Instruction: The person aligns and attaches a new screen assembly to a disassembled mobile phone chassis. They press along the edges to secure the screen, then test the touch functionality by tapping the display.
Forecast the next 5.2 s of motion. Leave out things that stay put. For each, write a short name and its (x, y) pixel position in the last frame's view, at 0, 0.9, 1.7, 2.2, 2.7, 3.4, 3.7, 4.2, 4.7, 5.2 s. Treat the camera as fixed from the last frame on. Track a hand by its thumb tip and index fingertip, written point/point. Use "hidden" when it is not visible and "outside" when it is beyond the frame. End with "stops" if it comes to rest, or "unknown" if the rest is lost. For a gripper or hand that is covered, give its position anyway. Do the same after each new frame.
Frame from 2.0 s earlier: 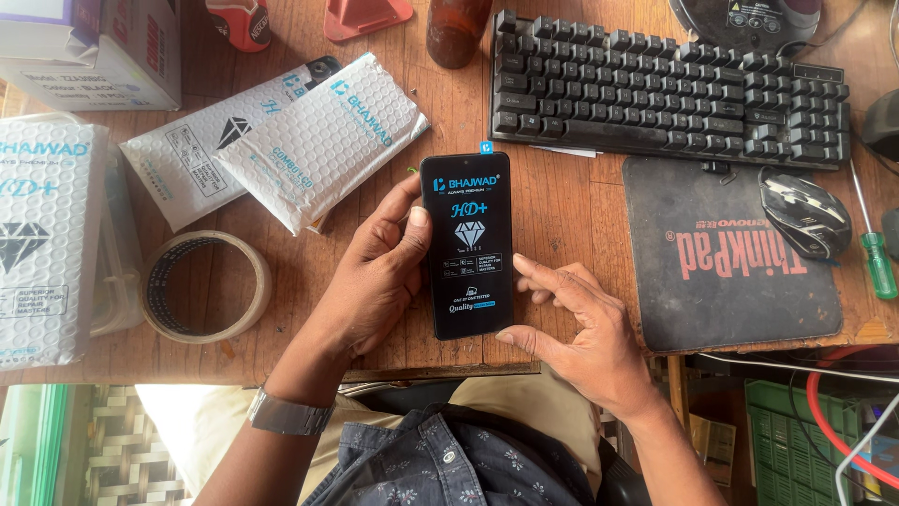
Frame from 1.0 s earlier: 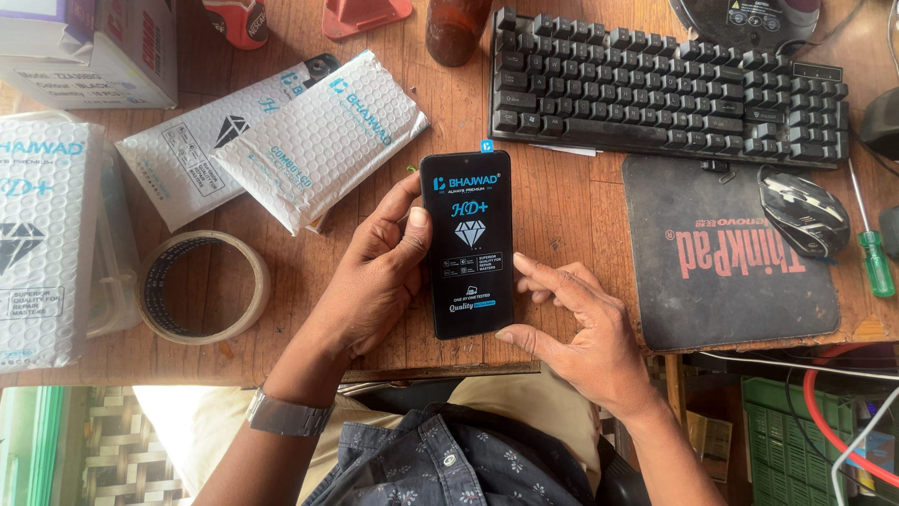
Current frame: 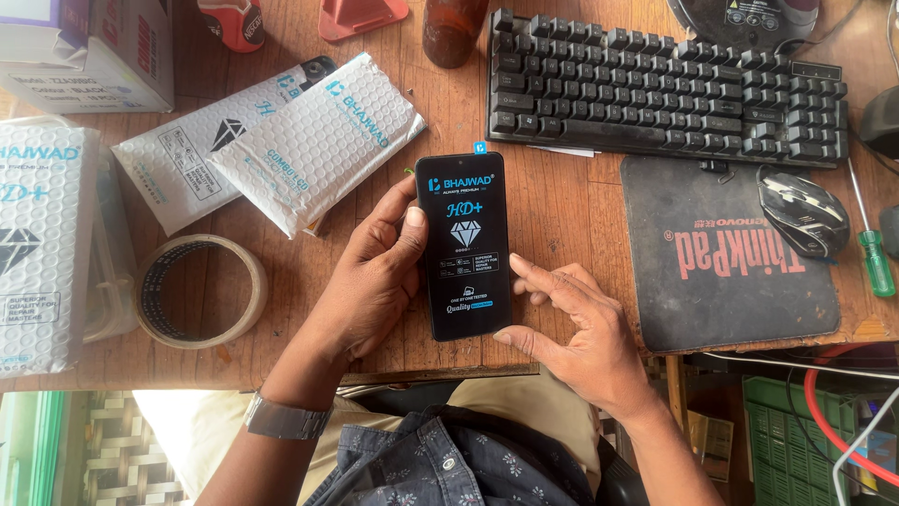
left hand: (420, 207)/(443, 171) (422, 206)/(443, 169) (423, 204)/(443, 169) (422, 205)/(443, 168) (425, 206)/(432, 155) (425, 207)/(422, 143) (424, 206)/(424, 140) (425, 208)/(427, 148) (427, 203)/(437, 143) (428, 182)/(443, 152)
right hand: (499, 342)/(512, 256) (501, 339)/(515, 254) (500, 338)/(514, 254) (499, 337)/(513, 252) (499, 340)/(512, 253) (497, 343)/(512, 253) (496, 258)/(510, 191) (493, 193)/(490, 144) (506, 193)/(495, 145) (511, 196)/(498, 151)

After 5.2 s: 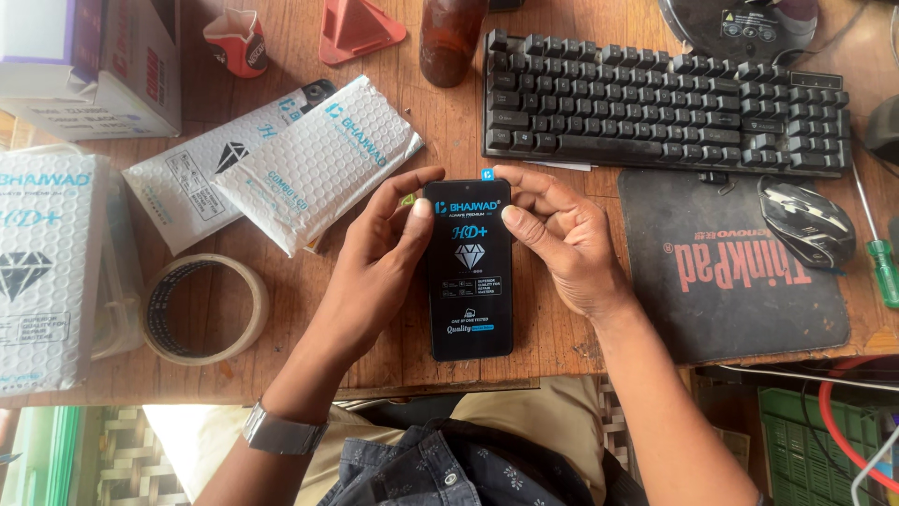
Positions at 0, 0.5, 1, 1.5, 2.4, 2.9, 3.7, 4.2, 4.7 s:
left hand: (427, 206)/(443, 176) (431, 176)/(457, 175) (438, 192)/(455, 173) (464, 237)/(458, 167) (425, 184)/(455, 170) (430, 186)/(457, 171) (423, 179)/(454, 169) (415, 172)/(454, 170) (413, 172)/(451, 167)
right hand: (509, 217)/(496, 173) (512, 216)/(500, 172) (510, 209)/(497, 168) (505, 167)/(489, 154) (497, 349)/(486, 329) (510, 275)/(502, 219) (496, 354)/(485, 329) (519, 250)/(530, 184) (510, 293)/(508, 251)

